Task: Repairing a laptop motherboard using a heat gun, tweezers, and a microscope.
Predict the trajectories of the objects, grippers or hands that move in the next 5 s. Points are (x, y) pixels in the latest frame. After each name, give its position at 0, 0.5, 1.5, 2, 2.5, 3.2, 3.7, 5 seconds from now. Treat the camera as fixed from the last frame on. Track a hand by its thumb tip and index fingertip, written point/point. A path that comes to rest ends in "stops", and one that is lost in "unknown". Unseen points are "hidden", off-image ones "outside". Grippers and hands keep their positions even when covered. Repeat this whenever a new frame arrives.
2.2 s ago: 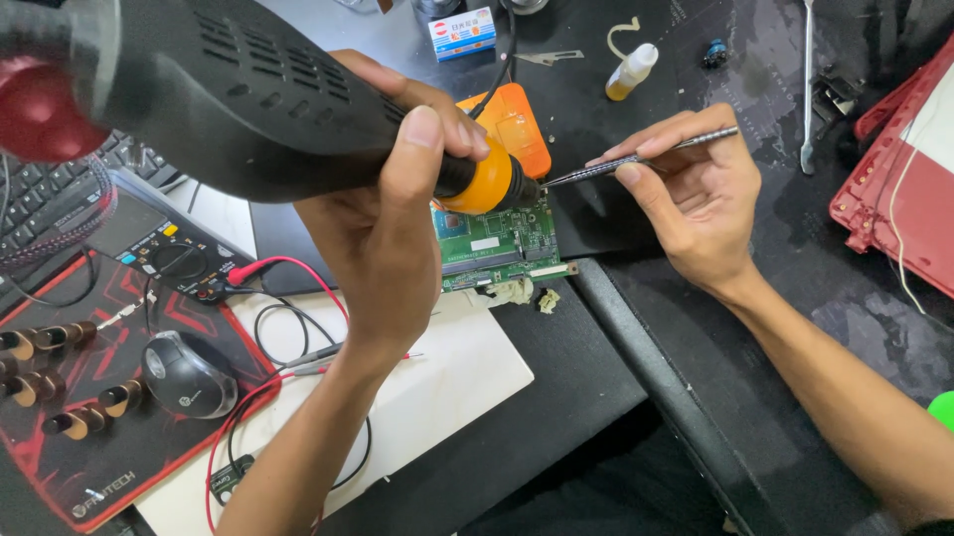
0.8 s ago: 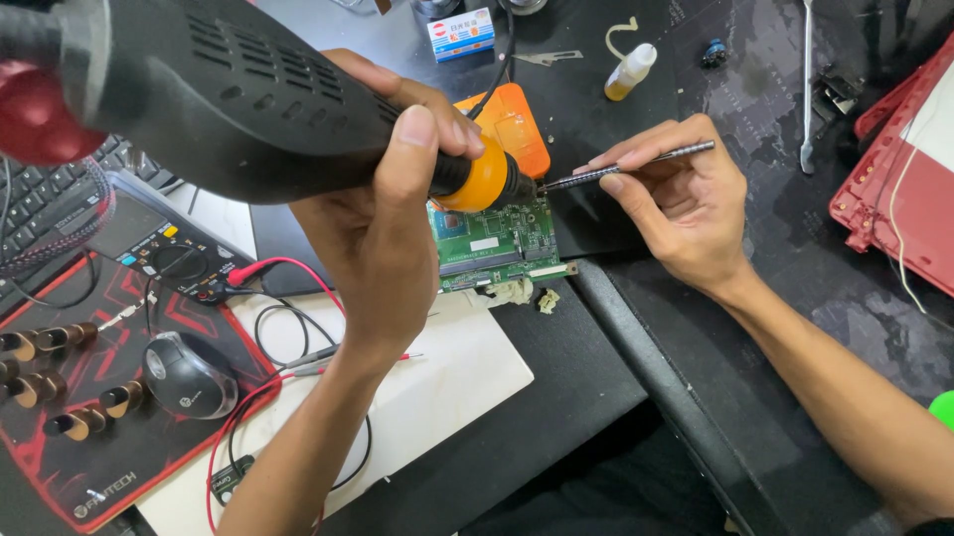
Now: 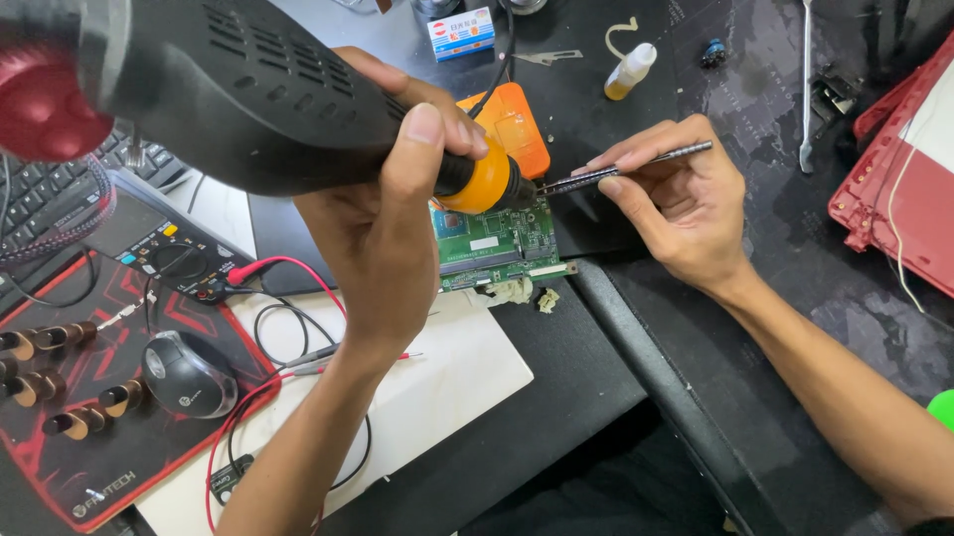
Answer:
black and orange heat gun: (283, 104) (279, 107) (276, 109) (277, 112) (274, 111) (275, 111) (310, 155) outside
metal tweezers: (626, 167) (624, 168) (626, 169) (626, 168) (626, 168) (627, 167) (727, 167) hidden
black stereo microscope: hidden hidden hidden hidden hidden hidden outside (144, 18)
left hand: (425, 116)/(403, 97) (421, 118)/(399, 99) (422, 122)/(398, 98) (424, 124)/(399, 98) (420, 122)/(395, 96) (422, 123)/(396, 99) (429, 153)/(405, 137) outside/(80, 434)
right hand: (610, 182)/(632, 160) (607, 183)/(629, 162) (610, 183)/(630, 161) (609, 184)/(631, 163) (610, 182)/(632, 159) (611, 182)/(632, 158) (711, 162)/(717, 99) (239, 180)/outside

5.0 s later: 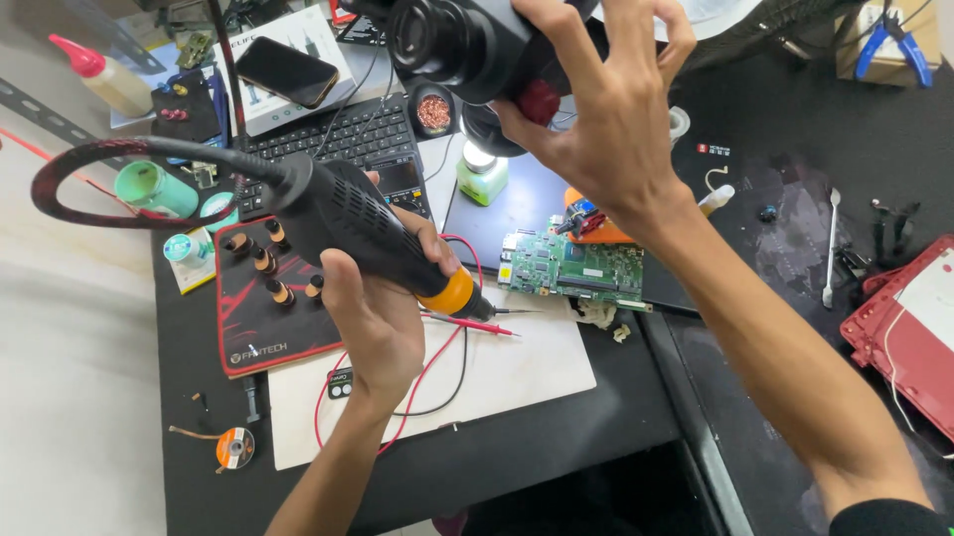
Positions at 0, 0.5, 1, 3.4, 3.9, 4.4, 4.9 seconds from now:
black and orange heat gun: (373, 235) (344, 146) outside (517, 29) hidden hidden hidden
black stereo microscope: (499, 52) (678, 106) (683, 147) (682, 169) (713, 130) (739, 99) (677, 81)
green pump dispenser bottle with metal flip lid: (481, 176) (481, 176) (481, 176) (481, 176) (541, 101) (491, 109) (525, 112)
left hand: (322, 254)/(385, 189) (336, 170)/(347, 120) outside outside (554, 146)/(535, 124) (531, 139)/(498, 116) (533, 149)/(492, 107)
right hand: (517, 114)/(536, 16) (683, 196)/(754, 87) (690, 195)/(767, 128) (735, 226)/(800, 174) unknown

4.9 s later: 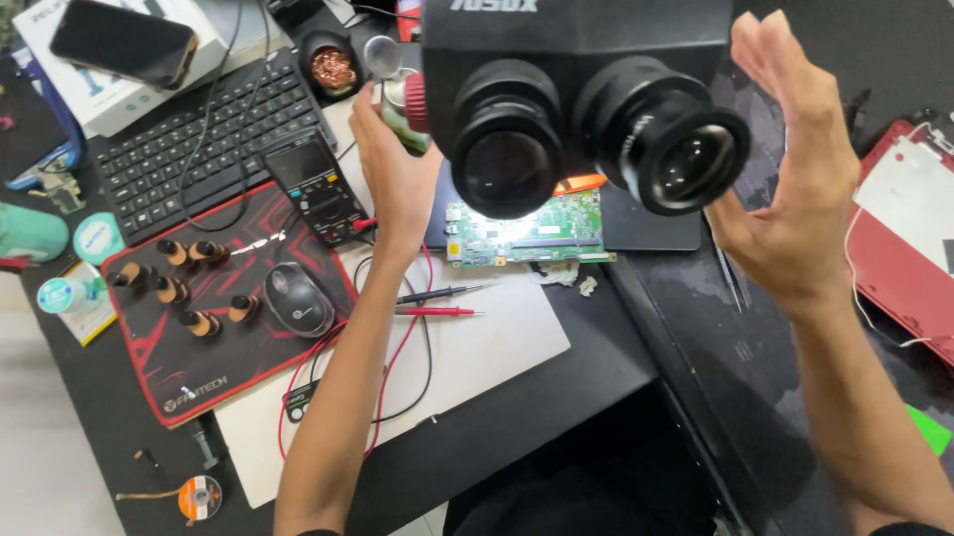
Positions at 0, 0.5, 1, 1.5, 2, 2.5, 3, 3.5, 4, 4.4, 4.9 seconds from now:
black stereo microscope: (574, 60) (506, 35) stops
small red cooling fan: (507, 209) (528, 189) (542, 175) (559, 165) (571, 167) (575, 168) (576, 171) (581, 182) stops
crumpled white tissue wad: (558, 274) (558, 274) (558, 274) (558, 274) (558, 274) (558, 274) (558, 274) (558, 274) (548, 255) (580, 263) (649, 232)
left hand: (435, 131)/(375, 89) (501, 216)/(486, 197) (494, 207)/(489, 188) (499, 221)/(502, 209) (529, 211)/(528, 192) (540, 202)/(541, 184) (559, 215)/(548, 179) (534, 242)/(531, 197) (532, 235)/(525, 191) (538, 229)/(527, 182) (558, 227)/(550, 216)
right hand: (691, 145)/(768, 48) (596, 178)/(602, 161) (555, 163)/(572, 147) (566, 186)/(579, 151) (584, 192)/(567, 146) (590, 193)/(569, 148) (591, 194)/(582, 155) (599, 274)/(582, 251) (581, 276)/(559, 250) (585, 287)/(596, 271) (639, 236)/(650, 222)

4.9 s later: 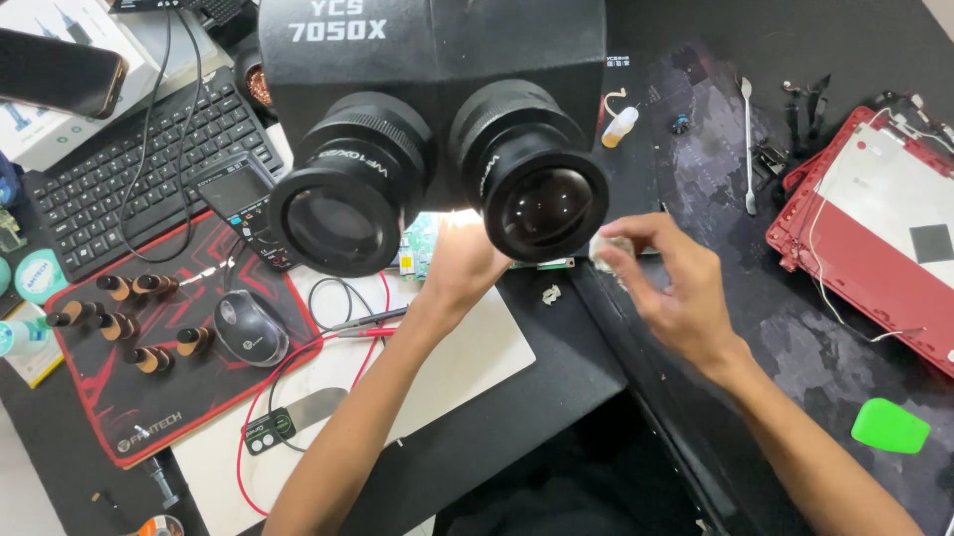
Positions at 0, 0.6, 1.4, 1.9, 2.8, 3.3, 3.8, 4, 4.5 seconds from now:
green pump dispenser bottle with metal flip lid: hidden (357, 136) (357, 136) (364, 183) (363, 199) (363, 196) (353, 174) (365, 181) (395, 200)
crumpled white tissue wad: (610, 252) (324, 226) (381, 232) (412, 236) (371, 186) (368, 185) (518, 226) (581, 243) (657, 217)
left hand: (522, 243)/(513, 233) (527, 220)/(506, 216) (400, 151)/(324, 115) (394, 196)/(353, 166) (390, 218)/(356, 185) (390, 214)/(356, 179) (385, 206)/(315, 146) (405, 221)/(358, 181) (515, 243)/(504, 233)
right hand: (600, 256)/(610, 241) (381, 308)/(330, 258) (493, 300)/(468, 278) (427, 263)/(412, 224) (418, 228)/(371, 184) (421, 235)/(380, 181) (454, 251)/(434, 223) (588, 247)/(583, 228) (667, 231)/(662, 208)

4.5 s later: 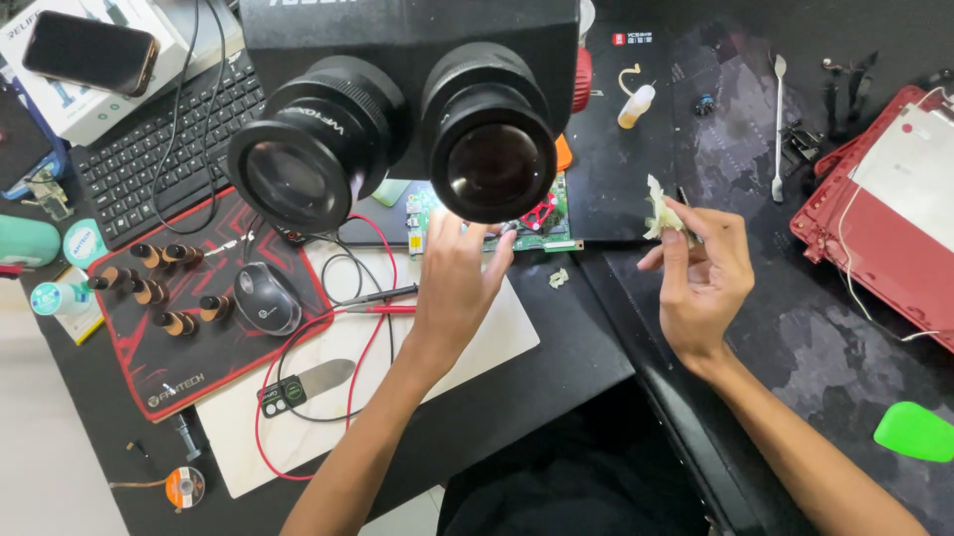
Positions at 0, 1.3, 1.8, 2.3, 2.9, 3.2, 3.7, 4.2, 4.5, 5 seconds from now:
crumpled white tissue wad: (660, 211) (664, 211) (640, 207) hidden hidden hidden hidden hidden (645, 220) hidden
left hand: (511, 236)/(500, 225) (487, 221)/(493, 216) (464, 221)/(466, 216) (471, 240)/(459, 206) (500, 304)/(482, 286) (489, 307)/(479, 297) (481, 317)/(479, 325) (491, 310)/(482, 321) (485, 298)/(480, 286) (470, 307)/(493, 301)
right hand: (671, 226)/(666, 201) (672, 225)/(667, 202) (648, 220)/(644, 195) (589, 222)/(583, 196) (606, 234)/(595, 208) (610, 230)/(600, 210) (605, 234)/(598, 219) (612, 247)/(606, 197) (633, 227)/(640, 212) (604, 229)/(580, 196)

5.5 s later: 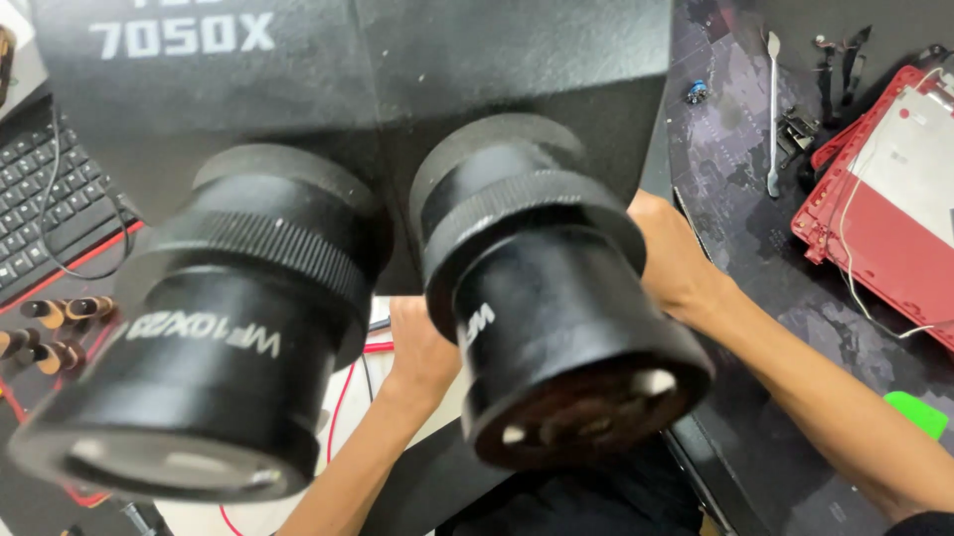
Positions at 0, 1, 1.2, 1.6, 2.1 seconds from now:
green pump dispenser bottle with metal flip lid: hidden (310, 199) (310, 199) (329, 204) (328, 219)
crumpled white tissue wad: hidden hidden hidden (342, 226) (331, 198)
left hand: (467, 298)/(470, 281) (450, 280)/(407, 233) (363, 229)/(289, 204) (362, 212)/(315, 182) (365, 233)/(319, 192)
right hand: (585, 247)/(578, 217) (482, 269)/(479, 253) (423, 270)/(396, 240) (375, 265)/(340, 232) (380, 254)/(330, 203)

